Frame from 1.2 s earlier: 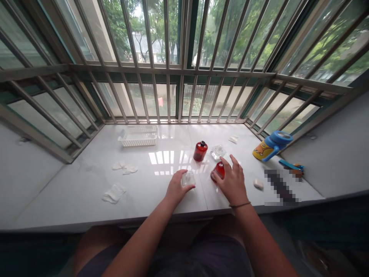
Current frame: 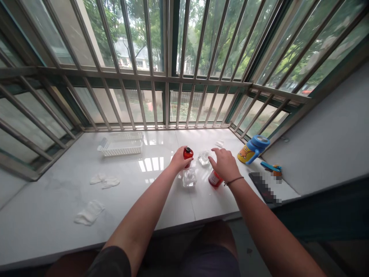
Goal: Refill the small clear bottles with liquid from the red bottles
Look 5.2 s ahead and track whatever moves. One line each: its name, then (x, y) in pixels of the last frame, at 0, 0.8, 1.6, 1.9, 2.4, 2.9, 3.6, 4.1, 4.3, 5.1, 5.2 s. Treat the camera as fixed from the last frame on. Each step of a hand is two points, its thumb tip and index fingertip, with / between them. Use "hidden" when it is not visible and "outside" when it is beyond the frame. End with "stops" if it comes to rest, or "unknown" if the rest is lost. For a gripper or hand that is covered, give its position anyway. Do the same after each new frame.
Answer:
red bottle with white label: (188, 157) (116, 194) (115, 194) (116, 194) (116, 194) (116, 194) (117, 195) stops
red bottle with white label and black cap: (216, 178) (216, 178) (216, 178) (216, 178) (216, 178) (216, 176) (210, 155) stops
small clear square glass bottle: (189, 178) (189, 178) (189, 178) (189, 182) (188, 159) stops
small clear square glass bottle: (204, 159) (196, 150) (166, 200) (167, 199) (167, 199) (167, 199) (167, 199) (166, 200) (166, 205) stops
black screw cap: (188, 151) (111, 189) stops
left hand: (192, 159)/(187, 146) (123, 194)/(115, 181) (124, 194)/(115, 182) (125, 193)/(115, 182) (124, 193)/(115, 183) (124, 193)/(114, 183) (124, 194)/(114, 183) (145, 213)/(136, 198) (165, 219)/(160, 197) (166, 213)/(167, 198) (165, 213)/(167, 199)
right hand: (211, 157)/(213, 151) (197, 147)/(199, 145) (173, 197)/(168, 187) (191, 194)/(186, 177) (193, 169)/(188, 155) (208, 186)/(209, 175) (204, 165)/(204, 154) (163, 197)/(166, 191) (163, 198)/(167, 197) (164, 204)/(165, 200) (164, 204)/(166, 200)

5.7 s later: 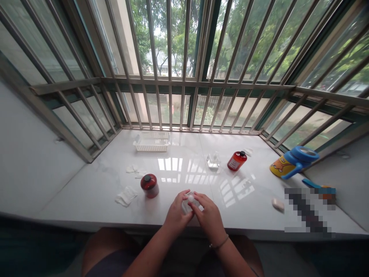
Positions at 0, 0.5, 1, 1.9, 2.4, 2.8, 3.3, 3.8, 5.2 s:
red bottle with white label: (150, 185) (150, 185) (150, 185) (150, 185) (150, 185) (150, 185) (150, 185) (159, 186) (165, 186)
black screw cap: (147, 178) (147, 178) (147, 178) (147, 178) (147, 178) (147, 178) (147, 178) (156, 179) (163, 178)
small translucent plastic seal: (191, 198) (192, 199) (194, 197) (186, 208) (150, 198) (119, 196) hidden hidden hidden
left hand: (192, 211)/(190, 200) (194, 211)/(189, 198) (195, 212)/(187, 198) (184, 209)/(189, 209) (151, 204)/(151, 195) (110, 200)/(118, 192) (132, 194)/(129, 182) (157, 183)/(158, 175) (165, 182)/(161, 178)
right hand: (193, 201)/(191, 197) (199, 207)/(195, 200) (193, 199)/(194, 197) (195, 209)/(190, 202) (177, 212)/(170, 204) (192, 214)/(188, 204) (189, 213)/(194, 195) (190, 212)/(196, 194) (194, 211)/(199, 195)

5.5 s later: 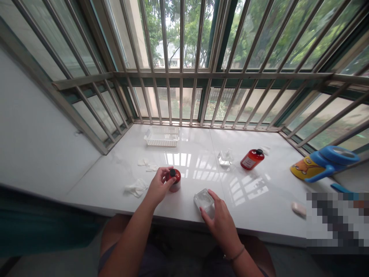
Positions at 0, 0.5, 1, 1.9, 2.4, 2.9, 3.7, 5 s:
black screw cap: (172, 172) (172, 172) (172, 172) (158, 186) (159, 186) (162, 185) (163, 187) (169, 192)
left hand: (175, 177)/(172, 171) (174, 175)/(173, 169) (176, 175)/(171, 170) (162, 188)/(159, 184) (164, 188)/(163, 182) (167, 188)/(166, 182) (168, 190)/(168, 184) (172, 196)/(171, 188)
right hand: (203, 207)/(209, 191) (204, 207)/(208, 191) (204, 207)/(208, 192) (176, 172)/(179, 172) (179, 167)/(179, 170) (181, 172)/(181, 174) (178, 174)/(176, 176) (178, 188)/(180, 196)

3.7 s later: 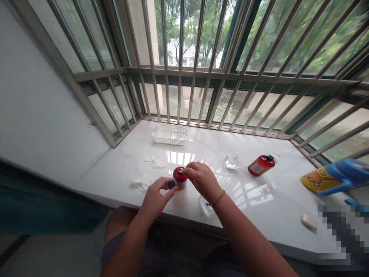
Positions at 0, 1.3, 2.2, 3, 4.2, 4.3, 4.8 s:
black screw cap: (172, 185) (178, 190) (180, 192) stops
left hand: (176, 187)/(176, 182) (180, 194)/(179, 186) (182, 195)/(182, 189) (186, 195)/(184, 189) (184, 196)/(184, 186) stops
right hand: (187, 172)/(184, 175) (187, 187)/(188, 195) (184, 189)/(183, 194) (191, 190)/(189, 190) (192, 200)/(188, 186) (192, 201)/(187, 188) (191, 199)/(187, 190)

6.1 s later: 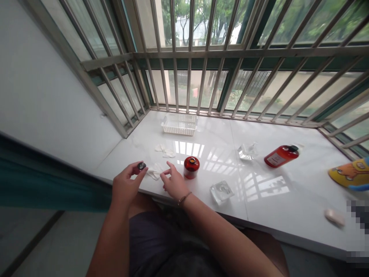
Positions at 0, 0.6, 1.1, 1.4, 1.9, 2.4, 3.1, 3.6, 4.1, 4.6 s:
red bottle with white label: (191, 167) (191, 167) (191, 167) (191, 167) (191, 167) (193, 169) (197, 184) (199, 186) (198, 186) (203, 190)
small clear square glass bottle: (221, 193) (221, 193) (221, 193) (221, 193) (221, 193) (221, 193) (229, 190) (230, 192) stops
black screw cap: (141, 166) (180, 178) (209, 193) (248, 190) (271, 199) stops
left hand: (146, 168)/(141, 163) (181, 182)/(181, 175) (205, 196)/(205, 179) (200, 190)/(201, 187) (195, 173)/(184, 159) (200, 176)/(191, 158) (208, 195)/(196, 174) (209, 201)/(198, 177) (206, 202)/(200, 174) (210, 205)/(208, 179)
right hand: (163, 176)/(166, 166) (188, 189)/(183, 188) (214, 191)/(206, 192) (252, 191)/(246, 191) (279, 199)/(277, 203) (230, 200)/(238, 183) (224, 199)/(228, 179) (220, 200)/(228, 184) stops

